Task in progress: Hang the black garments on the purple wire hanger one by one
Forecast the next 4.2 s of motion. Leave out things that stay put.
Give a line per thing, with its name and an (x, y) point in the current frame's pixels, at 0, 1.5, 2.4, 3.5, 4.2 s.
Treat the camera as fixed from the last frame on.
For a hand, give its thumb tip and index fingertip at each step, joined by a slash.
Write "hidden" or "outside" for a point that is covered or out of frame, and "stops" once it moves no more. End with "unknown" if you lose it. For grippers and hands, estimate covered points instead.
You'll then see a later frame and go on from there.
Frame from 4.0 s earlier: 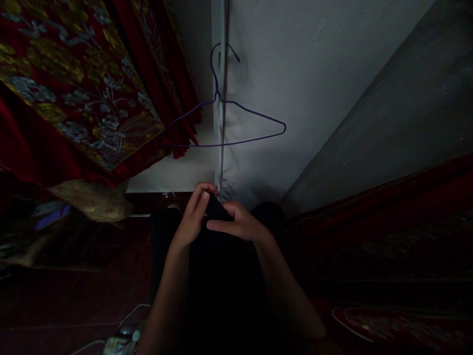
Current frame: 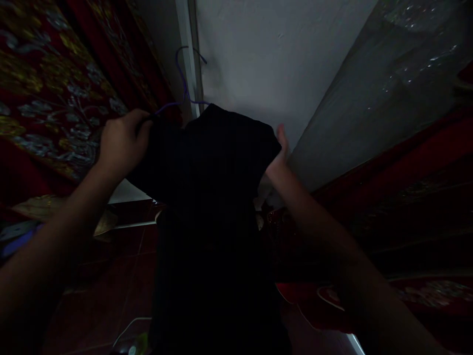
black garment: (207, 187) (196, 183) (192, 186) (206, 190) (207, 191)
purple wire hanger: (194, 120) (219, 124) (198, 116) stops
left hand: (149, 121)/(152, 116) (140, 156)/(166, 169) (185, 214)/(180, 205) (209, 212)/(212, 212) (202, 127)/(205, 113)

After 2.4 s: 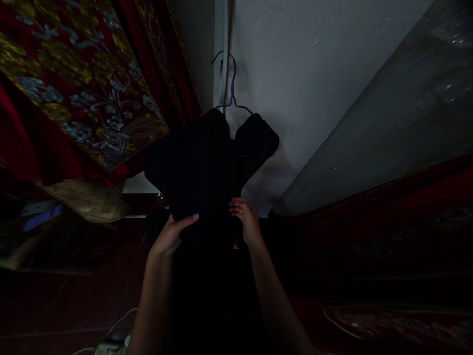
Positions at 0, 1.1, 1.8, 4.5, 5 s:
black garment: (207, 187) (222, 192) (227, 194) (206, 235) (203, 237)
left hand: (198, 214)/(193, 205) (222, 215)/(224, 215) (230, 131)/(234, 118) unknown
right hand: (238, 198)/(231, 200) (226, 198)/(217, 209) (235, 122)/(231, 140) (206, 200)/(207, 203) (199, 203)/(199, 204)

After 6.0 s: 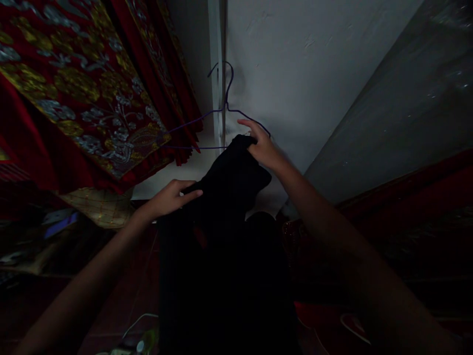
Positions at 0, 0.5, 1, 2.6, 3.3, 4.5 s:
black garment: (225, 197) (221, 205) (230, 205) (228, 191) (229, 207) (224, 198)
purple wire hanger: (223, 124) (223, 124) (244, 125) (225, 123) (213, 133) (220, 118)
left hand: (204, 193)/(198, 200) (184, 179)/(178, 179) (179, 166)/(156, 178) (176, 130)/(177, 133) (208, 108)/(225, 128) (221, 194)/(224, 184)
right hand: (241, 144)/(233, 128) (247, 154)/(239, 141) (262, 158)/(266, 163) (296, 127)/(269, 141) (261, 186)/(247, 164) (305, 122)/(296, 131)

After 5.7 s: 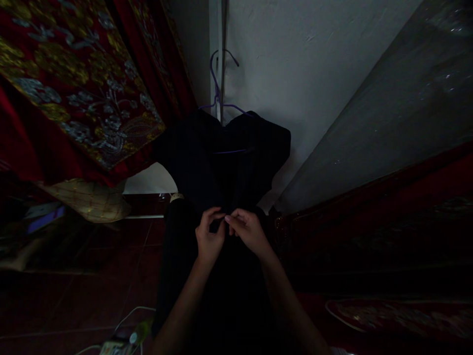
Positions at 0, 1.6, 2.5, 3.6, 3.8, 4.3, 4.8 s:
black garment: (222, 192) (222, 195) (214, 171) (233, 245) (231, 235) (216, 194) (219, 199)
purple wire hanger: (220, 120) (220, 120) (220, 120) (220, 120) (220, 120) (220, 120) (234, 119)
left hand: (224, 219)/(219, 210) (219, 149)/(223, 148) (142, 121)/(150, 119) (242, 195)/(244, 194) (223, 197)/(230, 190) (190, 180)/(184, 183) (165, 163)/(169, 160)
right hand: (225, 217)/(228, 224) (225, 145)/(222, 160) (222, 185)/(219, 196) (225, 199)/(225, 192) (227, 201)/(228, 201) (227, 142)/(224, 139) (246, 155)/(250, 160)

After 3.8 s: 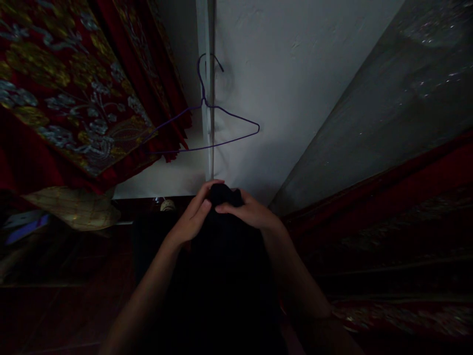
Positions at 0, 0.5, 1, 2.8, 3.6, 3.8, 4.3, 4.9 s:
black garment: (222, 242) (208, 199) (211, 204) (217, 168) (201, 232) (194, 232) (211, 180) (206, 189)
purple wire hanger: (204, 120) (204, 120) (223, 124) (176, 107) (200, 196) (194, 192) (238, 119) (211, 125)
left hand: (213, 203)/(221, 195) (180, 185)/(175, 188) (154, 168)/(159, 165) unknown
right hand: (217, 206)/(219, 206) (219, 146)/(216, 143) (237, 158)/(241, 163) (324, 81)/(270, 130) (207, 189)/(210, 158) (223, 193)/(220, 167) (259, 155)/(273, 130) (242, 166)/(255, 135)

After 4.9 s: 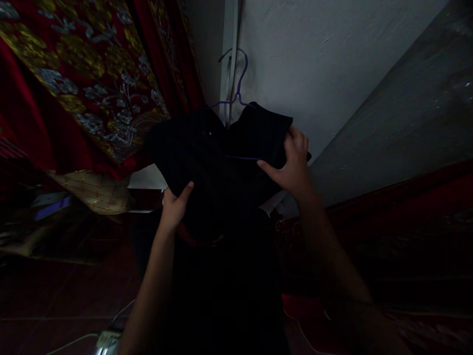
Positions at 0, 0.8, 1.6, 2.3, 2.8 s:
left hand: (193, 184)/(188, 176) (213, 202)/(205, 187) (214, 203)/(204, 188) (187, 196)/(171, 188) (221, 204)/(223, 202)
right hand: (258, 162)/(274, 132) (235, 188)/(231, 198) (231, 178)/(228, 188) (232, 193)/(232, 200) (221, 196)/(220, 206)

